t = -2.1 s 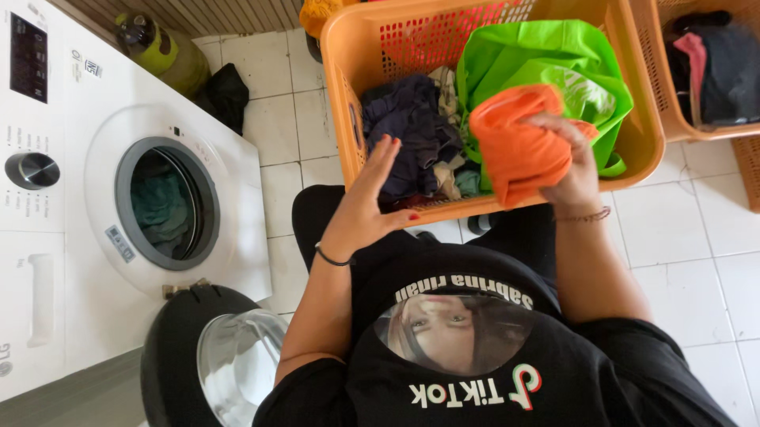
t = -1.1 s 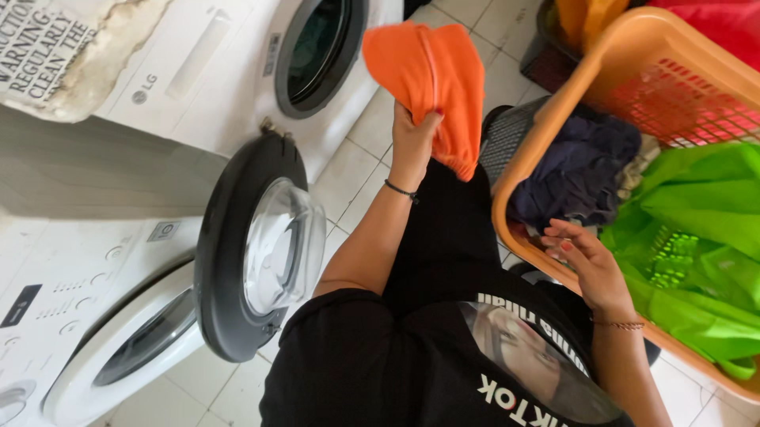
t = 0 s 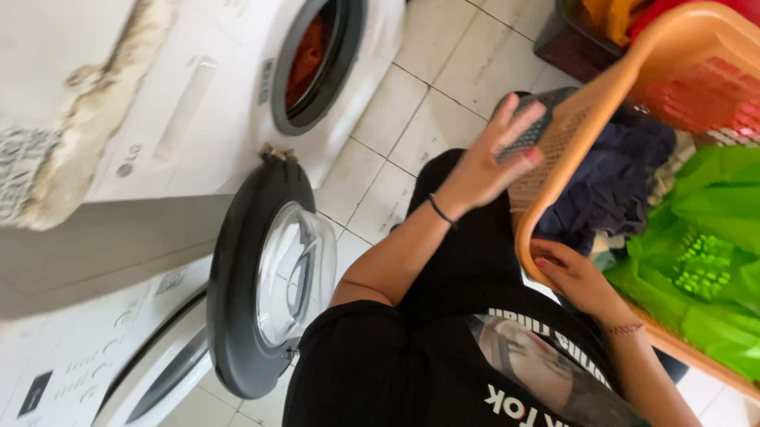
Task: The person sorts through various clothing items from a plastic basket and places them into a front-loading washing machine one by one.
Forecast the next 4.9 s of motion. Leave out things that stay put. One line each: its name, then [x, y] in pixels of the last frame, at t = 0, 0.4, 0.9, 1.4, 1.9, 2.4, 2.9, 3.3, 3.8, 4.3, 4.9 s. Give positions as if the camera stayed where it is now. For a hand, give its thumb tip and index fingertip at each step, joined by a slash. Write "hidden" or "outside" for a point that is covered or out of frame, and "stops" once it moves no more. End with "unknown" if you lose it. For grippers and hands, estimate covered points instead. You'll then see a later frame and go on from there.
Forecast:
navy garment with light blue print: [591, 199] [591, 199] [565, 195] [667, 207] outside outside outside outside outside outside [674, 255]
left hand: [534, 156]/[530, 109] [540, 229]/[572, 191] [529, 223]/[553, 188] [535, 223]/[560, 156] [593, 172]/[614, 156] [595, 128]/[613, 112] [626, 229]/[646, 200] [661, 212]/[665, 200] [634, 128]/[645, 120] [588, 158]/[613, 148] [640, 267]/[657, 248]
right hand: [540, 262]/[529, 245] [527, 256]/[526, 239] [541, 211]/[540, 197] [668, 190]/[655, 187] outside outside outside/[754, 229] outside outside outside [591, 246]/[602, 229]

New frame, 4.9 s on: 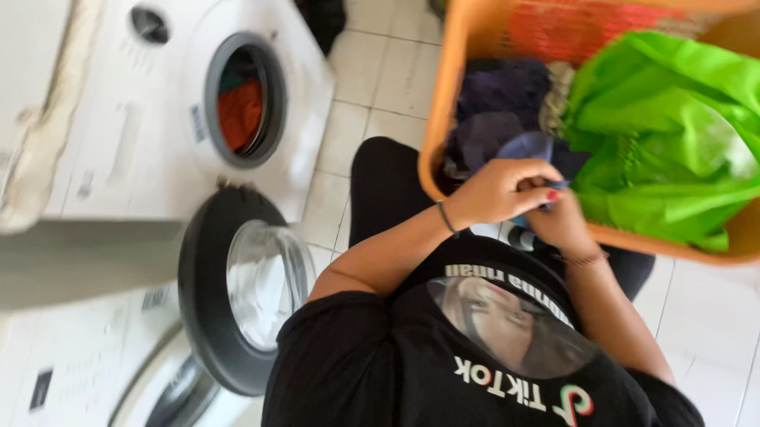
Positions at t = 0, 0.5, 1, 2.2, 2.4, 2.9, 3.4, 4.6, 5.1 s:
navy garment with light blue print: [528, 164] [557, 198] [463, 162] [286, 153] [253, 134] [266, 122] [292, 98] stops
navy garment with orange waistband: [501, 101] [501, 101] [501, 101] [501, 101] [501, 101] [501, 101] [501, 101] [584, 136] [580, 109]
left hand: [548, 197]/[557, 174] [529, 191]/[540, 163] [496, 154]/[511, 128] [336, 158]/[341, 157] [300, 137]/[304, 133] [348, 81]/[355, 63] [479, 163]/[495, 122] [499, 147]/[501, 109] [475, 20]/[475, 21]
right hand: [527, 199]/[529, 180] [633, 196]/[640, 174] [570, 160]/[548, 152] [460, 219]/[467, 158] [458, 222]/[468, 163] [448, 231]/[464, 173] [448, 235]/[446, 200] [650, 99]/[634, 91] [712, 92]/[716, 104]

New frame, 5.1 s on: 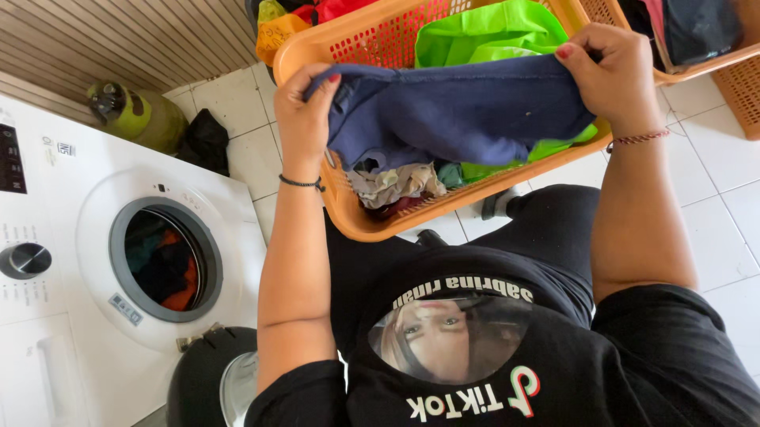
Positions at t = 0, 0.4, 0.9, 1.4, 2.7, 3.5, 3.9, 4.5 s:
navy garment with orange waistband: [457, 113] [431, 101] [470, 151] [441, 147] [423, 160] [413, 168] [395, 178] [438, 125]
left hand: [334, 76]/[334, 77] [290, 40]/[286, 30] [450, 141]/[449, 128] [397, 117]/[398, 114] [401, 193]/[386, 174] [421, 189]/[426, 174] [413, 215]/[414, 201] [366, 112]/[354, 97]
right hand: [562, 50]/[572, 57] [548, 55]/[556, 69] [468, 95]/[460, 100] [450, 154]/[455, 128] [432, 143]/[424, 109] [458, 202]/[452, 196] [446, 198]/[436, 187] [524, 90]/[537, 87]

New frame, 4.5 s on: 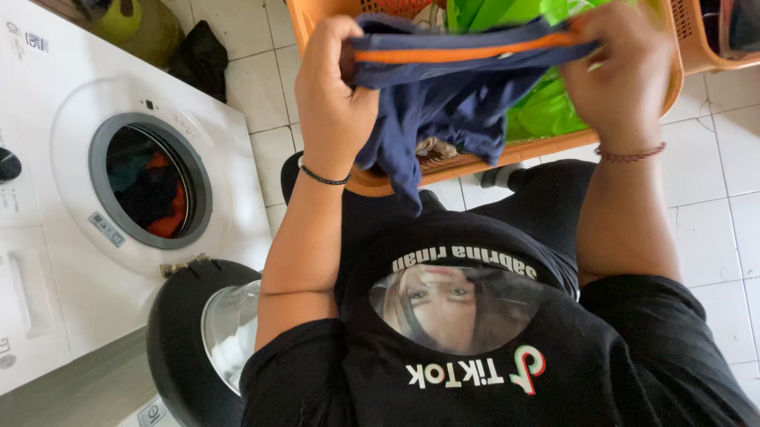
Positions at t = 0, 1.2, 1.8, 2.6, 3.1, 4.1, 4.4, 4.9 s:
navy garment with orange waistband: [451, 89] [365, 193] [213, 215] [247, 212] [219, 213] [121, 219] stops
dark teal garment: [381, 77] [381, 77] [381, 77] [381, 77] [381, 77] [379, 96] [383, 97] [437, 67]
left hand: [372, 69]/[359, 49] [423, 117]/[419, 90] [359, 159]/[337, 125] [274, 207]/[271, 208] [207, 172]/[209, 170] [373, 170]/[370, 134] [376, 166]/[369, 132] [366, 161]/[346, 119]
right hand: [549, 56]/[565, 52] [479, 117]/[452, 99] [365, 182]/[349, 131] [357, 209]/[335, 187] [355, 217]/[336, 195] [405, 156]/[392, 133] [404, 135]/[396, 124] [491, 64]/[473, 52]

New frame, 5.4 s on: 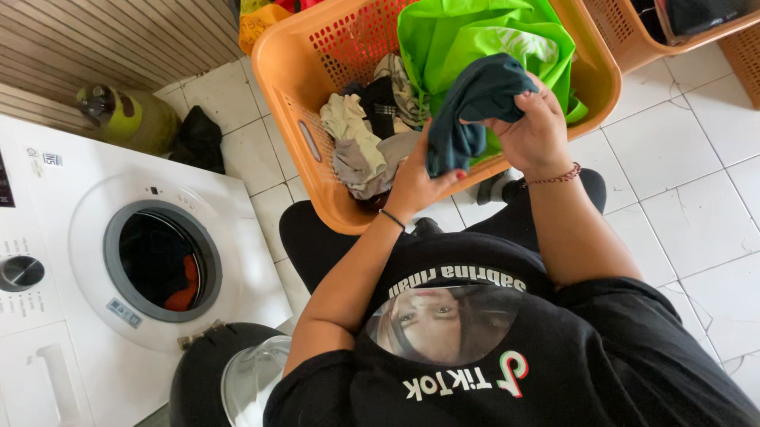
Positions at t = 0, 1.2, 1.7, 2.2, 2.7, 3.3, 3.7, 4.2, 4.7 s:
dark teal garment: [475, 104] [459, 136] [445, 144] [475, 150] [413, 137] [416, 120] [425, 117] [460, 169] [466, 156]
left hand: [455, 172]/[428, 129] [457, 145]/[454, 136] [448, 154]/[447, 147] [396, 157]/[401, 149] [302, 144]/[306, 133] [276, 139]/[263, 124] [290, 132]/[288, 126] [447, 198]/[430, 137] [406, 175]/[403, 164]
right hand: [521, 90]/[495, 73] [470, 125]/[468, 116] [461, 141]/[463, 130] [556, 101]/[567, 96] [524, 97]/[534, 89] [571, 68]/[575, 63] [591, 64]/[599, 60] [478, 169]/[474, 162] [532, 111]/[539, 85]

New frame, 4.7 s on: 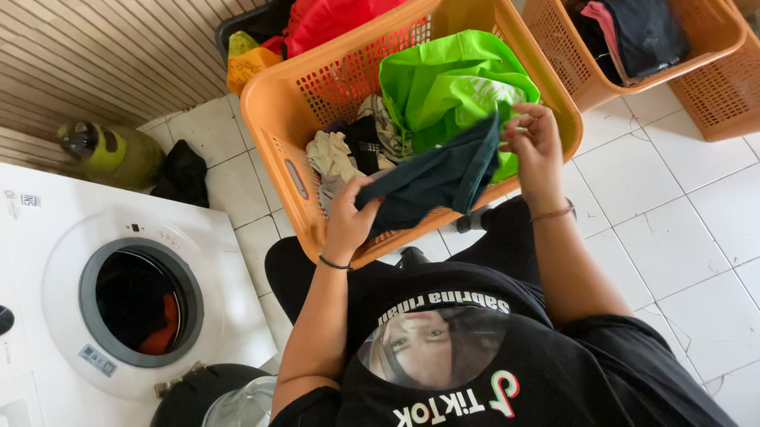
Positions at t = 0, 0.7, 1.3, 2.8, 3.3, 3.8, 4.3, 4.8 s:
dark teal garment: [439, 180] [445, 152] [289, 200] hidden hidden hidden hidden hidden
light grey garment: [332, 193] [332, 193] [332, 193] [332, 193] [406, 186] [443, 141] [542, 116] [497, 143]
left hand: [385, 198]/[382, 188] [397, 204]/[383, 166] [302, 208]/[301, 196] [408, 212]/[402, 182] [380, 210]/[387, 210] [368, 199]/[377, 197] [350, 199]/[355, 186] [458, 209]/[442, 176]
right hand: [501, 139]/[505, 115] [443, 209]/[432, 180] [426, 254]/[402, 238] [424, 274]/[419, 265] [452, 206]/[441, 182] [508, 133]/[498, 125] [607, 74]/[587, 63] [542, 112]/[516, 91]

